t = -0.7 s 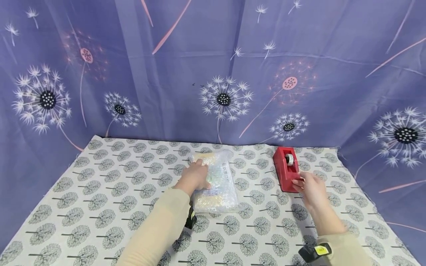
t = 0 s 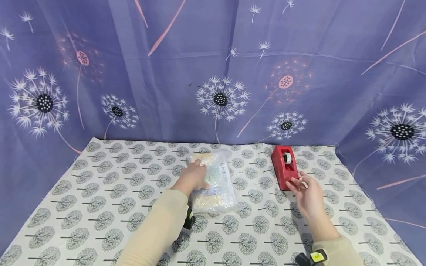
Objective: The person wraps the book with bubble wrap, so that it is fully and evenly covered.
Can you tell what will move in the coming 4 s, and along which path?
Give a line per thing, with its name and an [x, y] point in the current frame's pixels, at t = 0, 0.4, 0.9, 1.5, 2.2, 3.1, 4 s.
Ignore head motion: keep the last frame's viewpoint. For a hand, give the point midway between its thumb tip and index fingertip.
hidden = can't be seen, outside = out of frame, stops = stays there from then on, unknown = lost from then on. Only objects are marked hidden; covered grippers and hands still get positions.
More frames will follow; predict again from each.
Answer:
right hand: [303, 172] [307, 177] [301, 182] [299, 186] [307, 187] [296, 180] [296, 182]

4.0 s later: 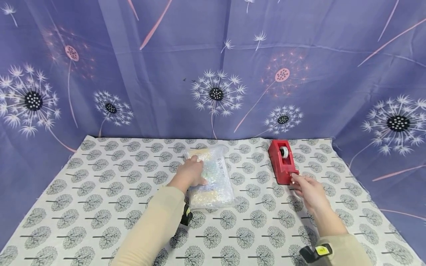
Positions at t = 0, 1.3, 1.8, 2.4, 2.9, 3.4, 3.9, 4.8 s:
right hand: [293, 176] [295, 179] [296, 185] [300, 182] [298, 180] [292, 183] [289, 175] [289, 174]

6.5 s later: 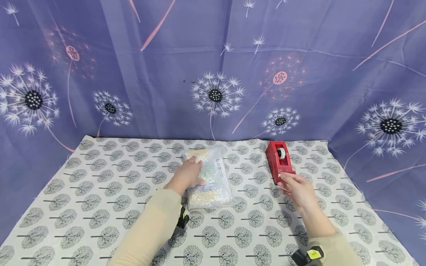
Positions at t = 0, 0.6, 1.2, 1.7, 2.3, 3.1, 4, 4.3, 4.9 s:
strip of clear tape: [280, 178] [270, 178] [257, 176] [251, 175] [239, 175] [225, 171] [215, 169] [212, 170] [207, 172]
right hand: [282, 174] [271, 174] [260, 172] [253, 172] [242, 172] [228, 172] [218, 169] [213, 170] [210, 172]

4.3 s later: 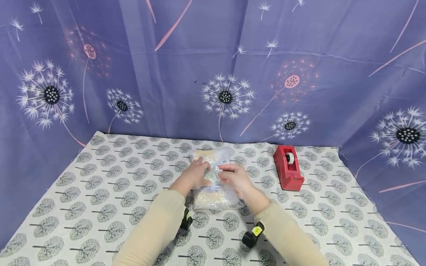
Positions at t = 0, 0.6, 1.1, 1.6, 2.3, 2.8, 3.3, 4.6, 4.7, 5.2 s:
right hand: [220, 171] [216, 173] [215, 174] [215, 174] [218, 171] [222, 176] [217, 179] [216, 184] stops

